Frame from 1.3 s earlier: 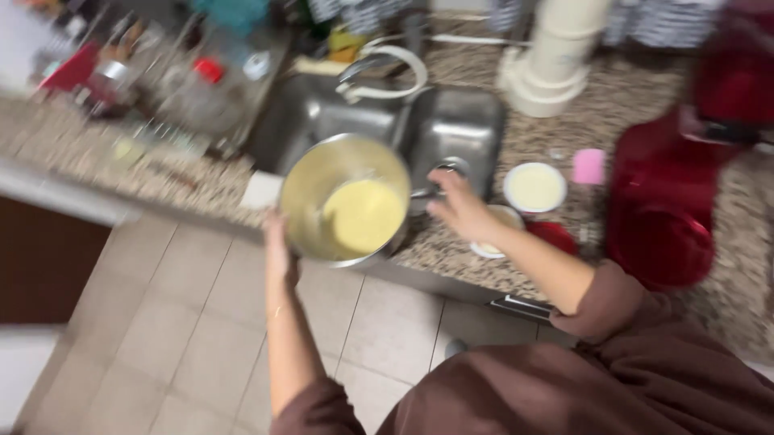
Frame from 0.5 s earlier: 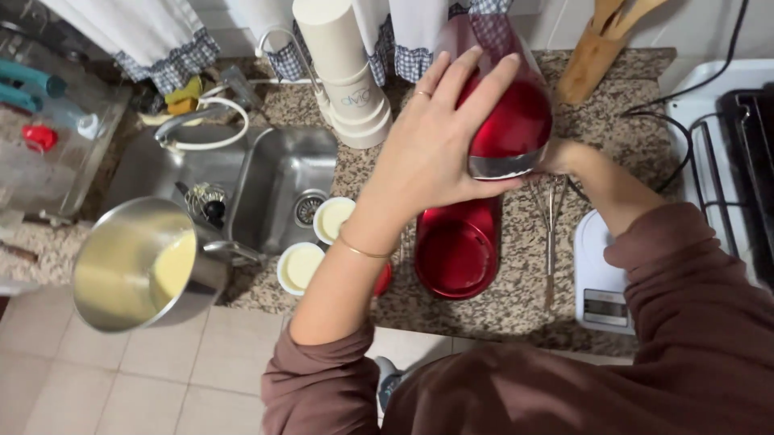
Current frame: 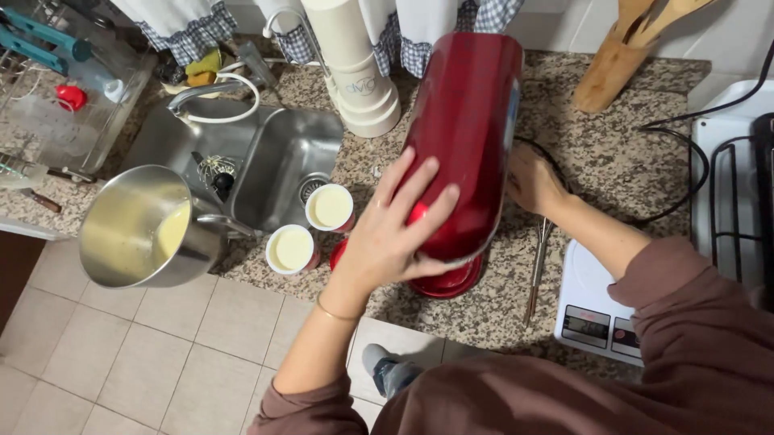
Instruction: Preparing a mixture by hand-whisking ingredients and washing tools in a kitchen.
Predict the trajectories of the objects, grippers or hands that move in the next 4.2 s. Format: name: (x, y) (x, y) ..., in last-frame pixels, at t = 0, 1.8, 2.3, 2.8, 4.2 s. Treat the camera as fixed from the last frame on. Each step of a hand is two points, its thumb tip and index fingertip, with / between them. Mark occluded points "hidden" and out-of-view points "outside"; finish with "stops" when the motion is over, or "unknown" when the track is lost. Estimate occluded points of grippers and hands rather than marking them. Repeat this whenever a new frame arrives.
red stand mixer: (460, 157) (436, 160) (436, 160) (436, 160) (449, 167)
black power cord: (692, 143) hidden hidden hidden (426, 111)
left hand: (461, 260)/(454, 188) (604, 258)/(617, 207) (305, 263)/(308, 273) unknown

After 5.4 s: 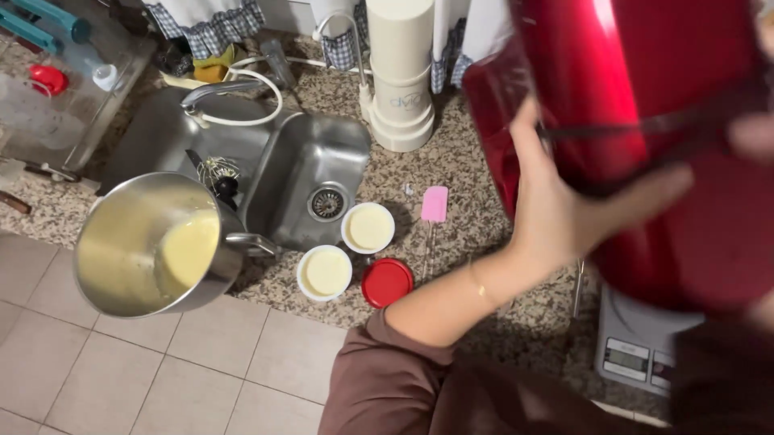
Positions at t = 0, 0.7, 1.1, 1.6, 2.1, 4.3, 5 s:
red stand mixer: (629, 145) (562, 87) (568, 93) (542, 110) (512, 130) stops
black power cord: (635, 130) (568, 59) (559, 77) stops
left hand: (681, 192)/(560, 102) (614, 58)/(527, 72) (614, 87)/(519, 90) (263, 390)/(268, 291) (91, 326)/(124, 298) (437, 328)/(432, 298) (354, 296)/(326, 248)
right hand: (754, 168)/(719, 132) (568, 45)/(559, 22) unknown

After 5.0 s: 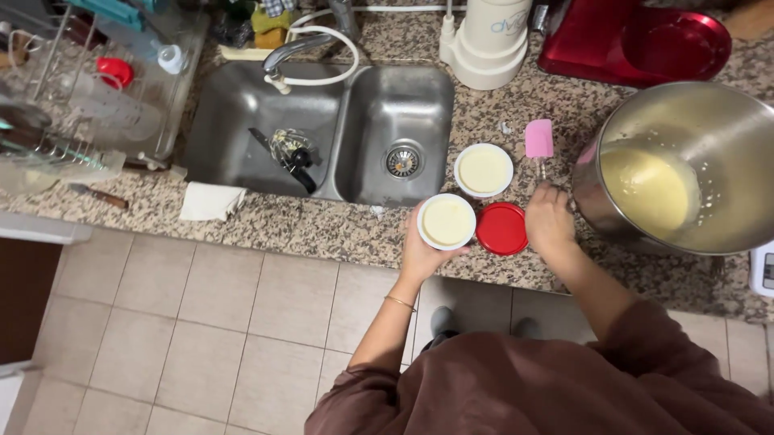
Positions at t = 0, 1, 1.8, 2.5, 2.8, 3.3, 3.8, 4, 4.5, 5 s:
white and red cream tub: (446, 222) (524, 214) (628, 252) (653, 216) (703, 196) (723, 181) (707, 180) (756, 148) outside outside
pink spatula with clear handle: (541, 163) (648, 170) (677, 221) (678, 207) (670, 237) (760, 225) outside outside outside outside
left hand: (468, 249)/(429, 201) (518, 259)/(530, 180) (573, 298)/(625, 222) (607, 249)/(635, 163) (628, 216)/(686, 142) (670, 157)/(727, 146) (692, 152)/(727, 152) (708, 125)/(762, 124) (676, 170)/(748, 84) (669, 189)/outside
right hand: (540, 206)/(550, 183) (757, 201)/(732, 161) (739, 167)/(692, 170) (705, 221)/(722, 224) (675, 240)/(675, 268) (747, 219)/(739, 239) outside/(763, 287) outside outside outside

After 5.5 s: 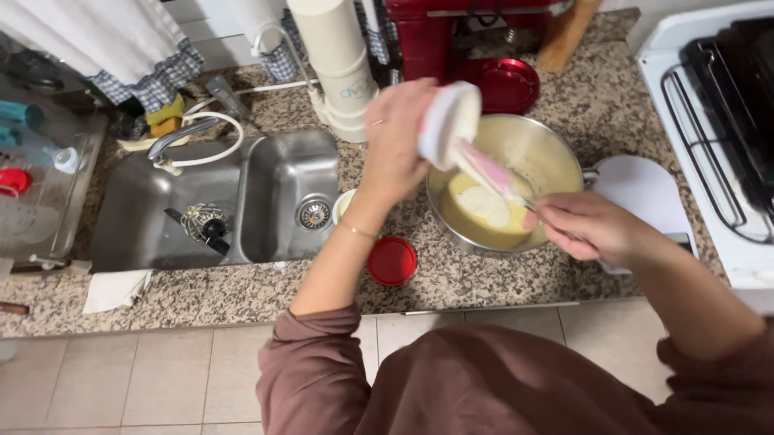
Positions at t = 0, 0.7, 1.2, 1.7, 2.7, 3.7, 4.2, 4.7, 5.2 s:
white and red cream tub: (446, 124) (277, 276) (271, 279) stops
white and red cream tub: (345, 207) (345, 207) (349, 208) (398, 173) (516, 178) (488, 146) (491, 149) (496, 140) (391, 146)
pink spatula with clear handle: (508, 191) (551, 179) (535, 162) (511, 141) (531, 208) (555, 184) (519, 147) (504, 178) (546, 196)
left hand: (438, 144)/(429, 96) (317, 275)/(260, 280) (392, 227)/(338, 210) (425, 200)/(389, 142) (484, 208)/(510, 141) (469, 147)/(498, 118) (464, 185)/(490, 114) (475, 157)/(499, 104) (432, 171)/(372, 124)
right hand: (548, 207)/(530, 224) (582, 191)/(590, 197) (585, 184)/(583, 171) (602, 147)/(582, 136) (549, 215)/(547, 233) (600, 215)/(580, 235) (587, 163)/(564, 140) (540, 192)/(539, 212) (585, 222)/(586, 219)

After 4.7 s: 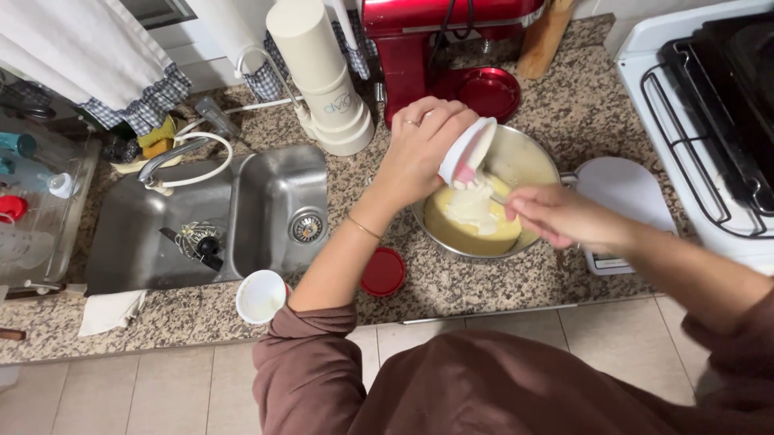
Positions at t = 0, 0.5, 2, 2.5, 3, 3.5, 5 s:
white and red cream tub: (261, 297) (261, 297) (249, 309) (279, 308) (508, 364) outside hidden
white and red cream tub: (466, 152) (383, 161) (252, 297) (281, 297) (524, 366) outside hidden
pink spatula with clear handle: (486, 190) (528, 205) (414, 285) (413, 257) stops
left hand: (456, 170)/(474, 120) (416, 186)/(356, 143) (270, 314)/(209, 294) (299, 313)/(248, 298) (501, 399)/(502, 344) outside outside
right hand: (521, 202)/(522, 221) (566, 229)/(567, 226) (440, 291)/(443, 285) (425, 316)/(426, 298) (518, 433)/(583, 353) outside (733, 302)/(735, 309)

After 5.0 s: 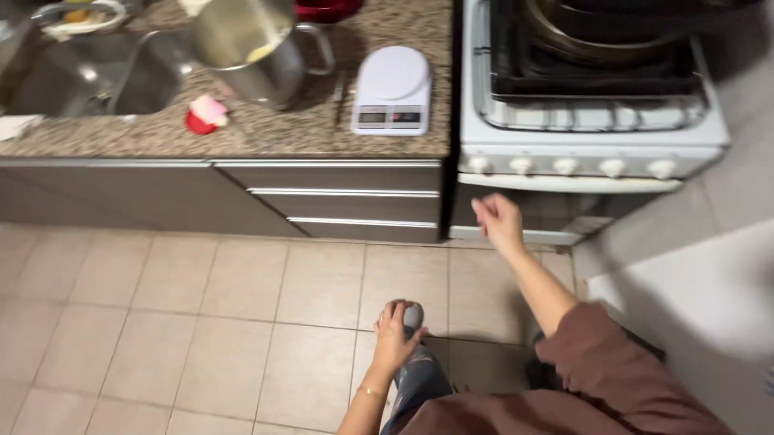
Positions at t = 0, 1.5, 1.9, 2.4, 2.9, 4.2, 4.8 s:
white digital kitchen scale: (392, 92) (397, 99) (425, 178) (416, 261) (409, 219) hidden hidden
gray kitchen drawer: (348, 205) (337, 209) (331, 267) (314, 309) (314, 309) (331, 258) (334, 219)
left hand: (425, 332)/(411, 305) (318, 224)/(321, 223) (316, 277)/(310, 274) (341, 269)/(331, 254) (409, 250)/(419, 238) (337, 292)/(333, 297) (323, 219)/(325, 220)
right hand: (477, 206)/(479, 213) (411, 103)/(433, 97) (444, 189)/(472, 169) (422, 261)/(447, 259) (411, 227)/(432, 223) (371, 218)/(373, 224) (310, 198)/(316, 191)

